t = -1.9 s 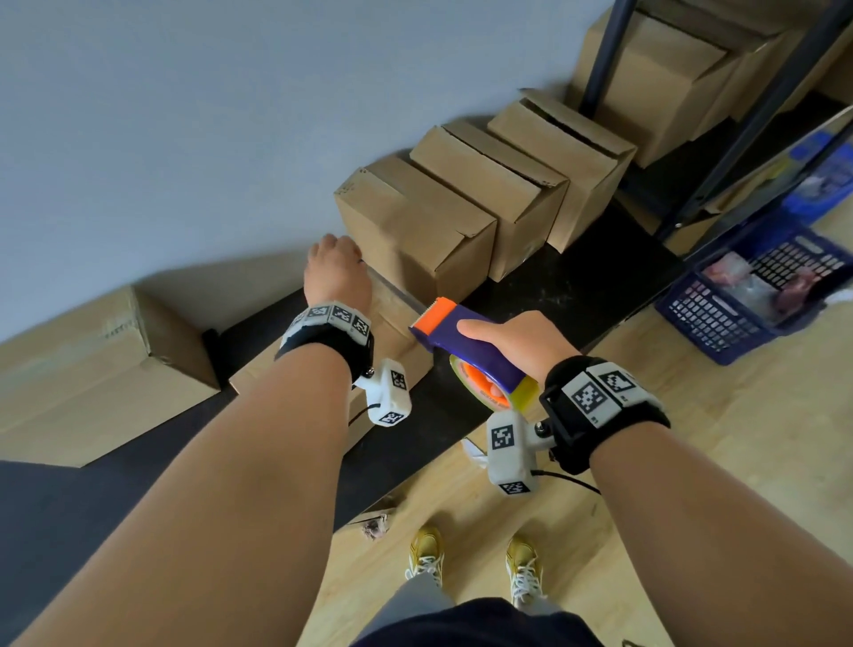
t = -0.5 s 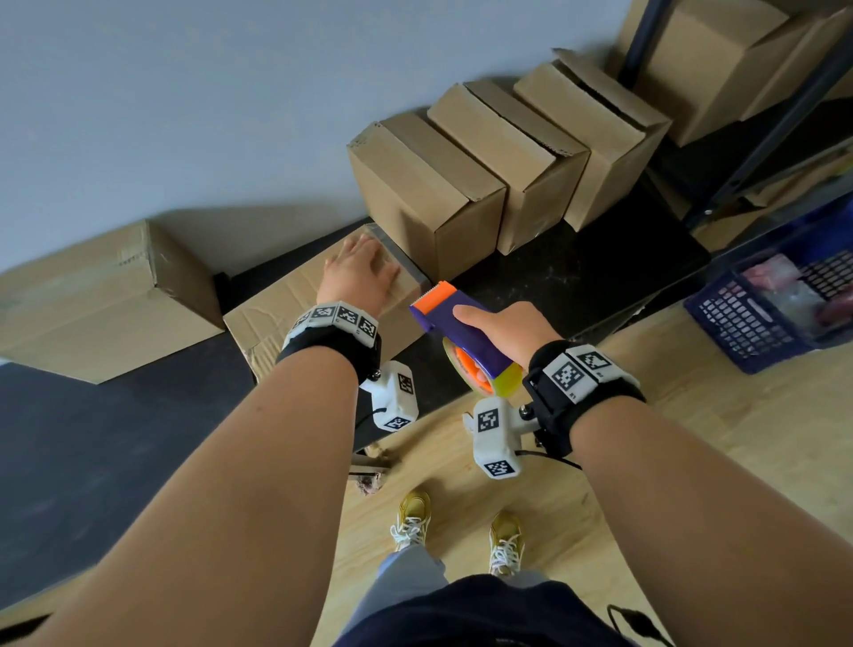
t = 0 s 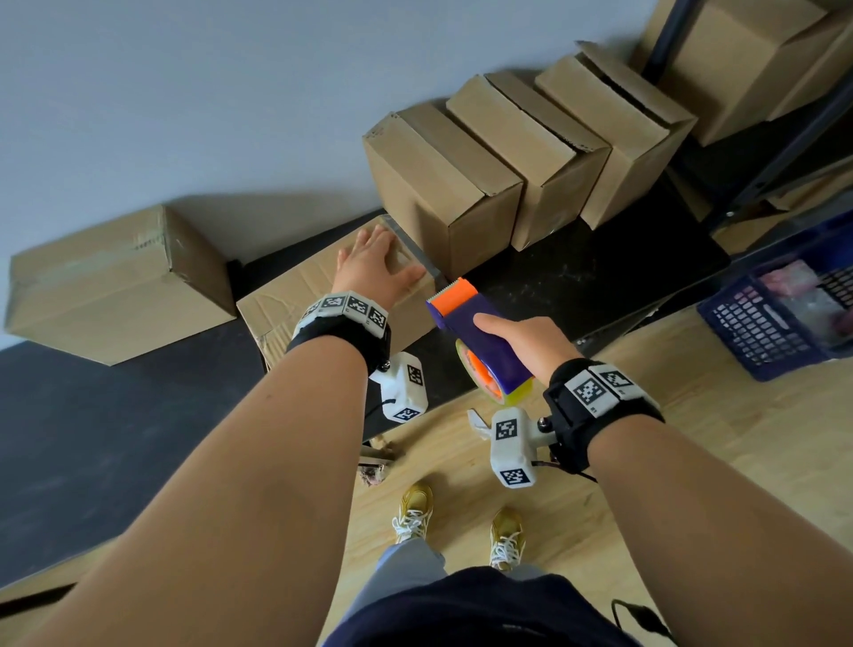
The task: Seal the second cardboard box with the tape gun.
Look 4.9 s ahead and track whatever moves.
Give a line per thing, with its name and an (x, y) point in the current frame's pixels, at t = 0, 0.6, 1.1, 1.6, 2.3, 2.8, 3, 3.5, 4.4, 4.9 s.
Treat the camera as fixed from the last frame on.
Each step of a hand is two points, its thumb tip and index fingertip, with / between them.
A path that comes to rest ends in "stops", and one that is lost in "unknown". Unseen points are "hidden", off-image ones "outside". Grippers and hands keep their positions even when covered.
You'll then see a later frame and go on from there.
purple and orange tape gun: (482, 343) (484, 350) (469, 327) (499, 332) (483, 294) (464, 298) (446, 300) stops
brown cardboard box: (339, 304) (339, 304) (339, 304) (339, 304) (346, 294) (341, 294) (349, 307) (374, 331) (375, 330) (378, 338)
left hand: (421, 265)/(393, 230) (425, 267)/(390, 229) (425, 267)/(389, 228) (435, 279)/(390, 226) (393, 255)/(371, 229) (390, 253)/(368, 231) (382, 256)/(345, 244) (338, 273)/(311, 263) (332, 275)/(341, 251) (334, 269)/(339, 259)
right hand: (474, 319)/(493, 342) (470, 321)/(492, 345) (456, 304)/(470, 320) (492, 302)/(511, 326) (479, 328)/(490, 329) (472, 303)/(486, 294) (451, 273)/(446, 277) (399, 279)/(409, 249) (401, 279)/(391, 237) (393, 262)/(396, 252)

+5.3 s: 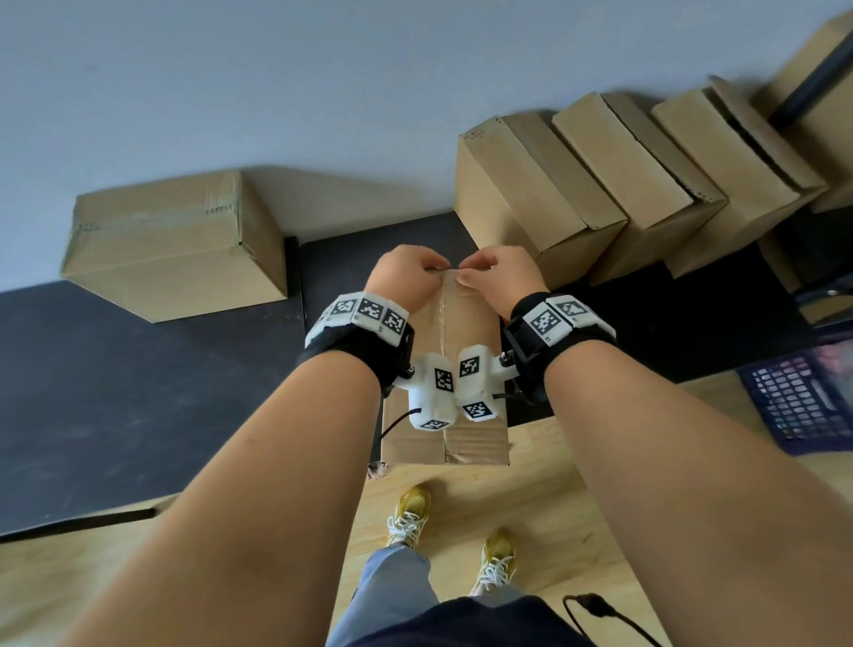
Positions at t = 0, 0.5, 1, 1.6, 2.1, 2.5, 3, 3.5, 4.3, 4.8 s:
purple and orange tape gun: (543, 343) (543, 343) (543, 343) (547, 341) (549, 340) (552, 335) (587, 365) (621, 373) (571, 374) (586, 360)
brown cardboard box: (446, 358) (446, 359) (451, 344) (413, 316) (428, 316) (435, 333) stops
left hand: (434, 272)/(449, 261) (437, 277)/(445, 266) (371, 271)/(371, 269) (359, 310)/(355, 272) (455, 299)/(431, 264) (454, 300)/(428, 267) (455, 311)/(429, 287) (480, 281)/(500, 322) (440, 249)/(438, 267) (462, 223)/(449, 238)
right hand: (460, 274)/(458, 267) (475, 268)/(472, 270) (509, 278)/(512, 284) (491, 311)/(494, 280) (542, 352)/(550, 339) (532, 356)/(548, 336) (579, 329)/(575, 347) (604, 298)/(591, 323) (555, 320)/(563, 352) (572, 314)/(582, 350)

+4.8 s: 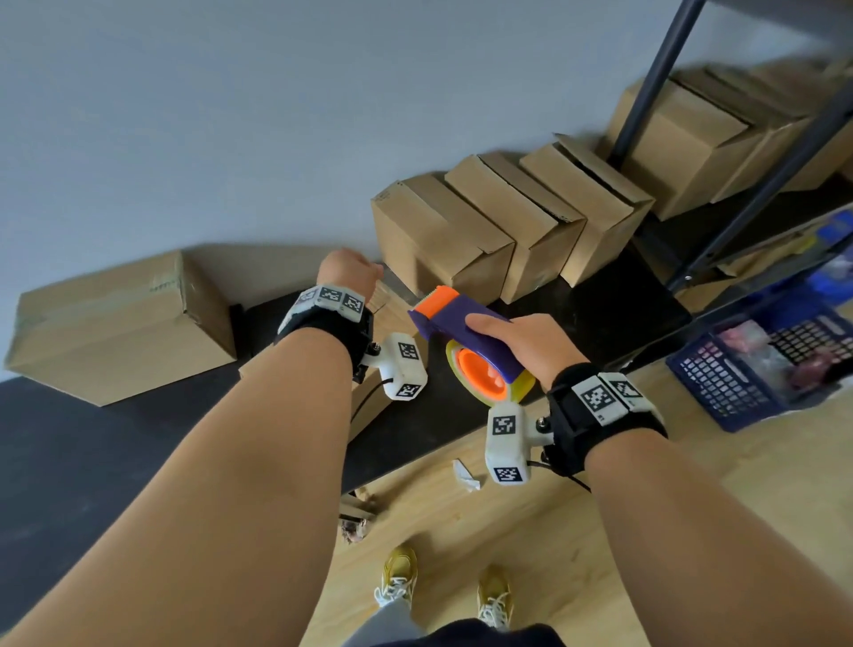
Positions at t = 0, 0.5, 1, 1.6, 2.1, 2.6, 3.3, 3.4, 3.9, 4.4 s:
purple and orange tape gun: (475, 345) (461, 336) (456, 335) (458, 336) (459, 336) (459, 344) (491, 374) (492, 378) (474, 367) (481, 354)
left hand: (376, 264)/(369, 279) (363, 261)/(361, 274) (355, 265)/(354, 293) (368, 278)/(378, 273) (366, 271)/(368, 279) (394, 307)/(394, 304) (397, 312)/(389, 288) (397, 310)/(390, 288) (407, 314)/(391, 289) (408, 314)/(391, 289)
right hand: (468, 318)/(485, 346) (451, 312)/(470, 337) (451, 315)/(469, 338) (450, 316)/(470, 341) (450, 318)/(469, 341) (448, 321)/(466, 350) (474, 350)/(489, 374) (477, 354)/(492, 378) (456, 341)/(484, 361) (463, 329)/(482, 342)

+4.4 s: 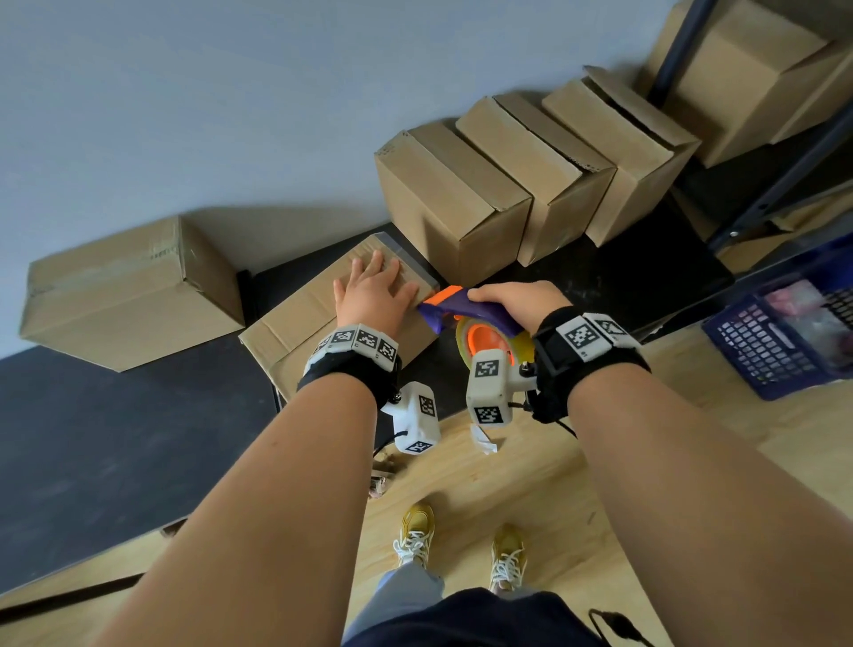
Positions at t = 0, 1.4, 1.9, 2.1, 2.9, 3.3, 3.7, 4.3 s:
brown cardboard box: (337, 317) (337, 317) (335, 305) (347, 316) (351, 339) (359, 342) (366, 343) (373, 344)
left hand: (411, 280)/(394, 252) (394, 278)/(392, 253) (349, 279)/(348, 247) (344, 288)/(316, 271) (304, 289)/(309, 264) (314, 277)/(330, 263) (325, 272)/(325, 268) (318, 274)/(312, 273)
right hand: (469, 295)/(490, 309) (464, 340)/(468, 303) (461, 310)/(464, 316) (412, 297)/(423, 305) (398, 290)/(401, 254) (393, 276)/(385, 256) (389, 270)/(387, 262) (378, 274)/(411, 257)

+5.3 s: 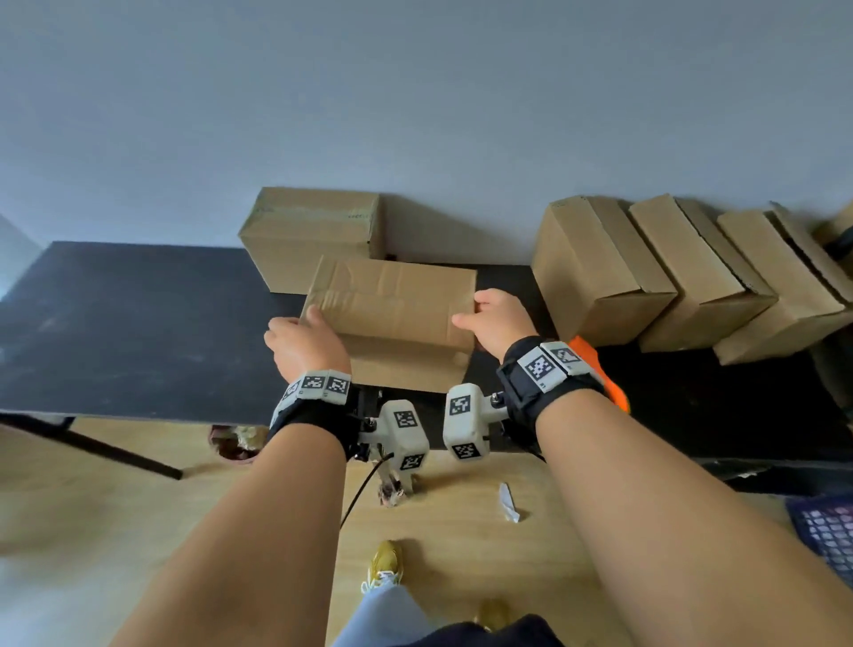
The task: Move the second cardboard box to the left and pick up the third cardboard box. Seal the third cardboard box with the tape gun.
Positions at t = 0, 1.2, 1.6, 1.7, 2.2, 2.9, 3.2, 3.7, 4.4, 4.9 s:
brown cardboard box: (393, 320) (282, 293) stops
brown cardboard box: (601, 269) (601, 269) (601, 269) (601, 269) (597, 259) (560, 217) (495, 256) (489, 304) (510, 295) (510, 298)
left hand: (306, 307)/(298, 324) (330, 245)/(326, 211) (488, 244)/(493, 220) (538, 248)/(538, 224) (591, 282)/(576, 286) (537, 265)/(533, 253) (481, 276)/(467, 274) (485, 321)/(491, 278) (521, 318)/(528, 293) (523, 320)/(528, 294)
right hand: (454, 318)/(472, 302) (449, 276)/(436, 267) (602, 267)/(599, 252) (636, 267)/(639, 253) (647, 283)/(654, 276) (619, 255)/(630, 240) (546, 281)/(551, 265) (555, 329)/(560, 303) (558, 399)/(576, 404) (605, 372)/(603, 376)

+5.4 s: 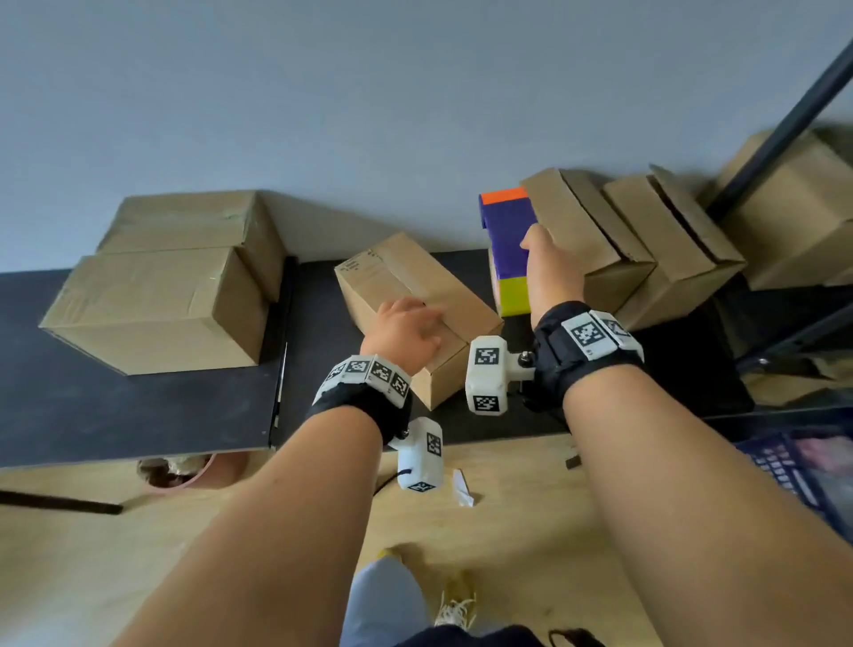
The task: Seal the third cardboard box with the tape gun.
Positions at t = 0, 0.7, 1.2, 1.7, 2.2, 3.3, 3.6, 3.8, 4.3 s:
purple and orange tape gun: (510, 249) (462, 276) (452, 272) (446, 280) (450, 285) (448, 261) (447, 263) (446, 265) (451, 257)
left hand: (434, 334)/(442, 306) (367, 283)/(369, 272) (387, 278)/(383, 259) (374, 238)/(380, 254) (394, 266)/(403, 256) (418, 251)/(396, 230) (415, 253)/(395, 231) (418, 253)/(397, 229) (373, 247)/(380, 233)
right hand: (521, 237)/(517, 264) (448, 231)/(457, 266) (422, 231)/(429, 258) (417, 238)/(432, 267) (425, 239)/(444, 271) (427, 278)/(434, 240) (432, 224)/(441, 248) (430, 218)/(440, 247) (429, 216)/(434, 250)

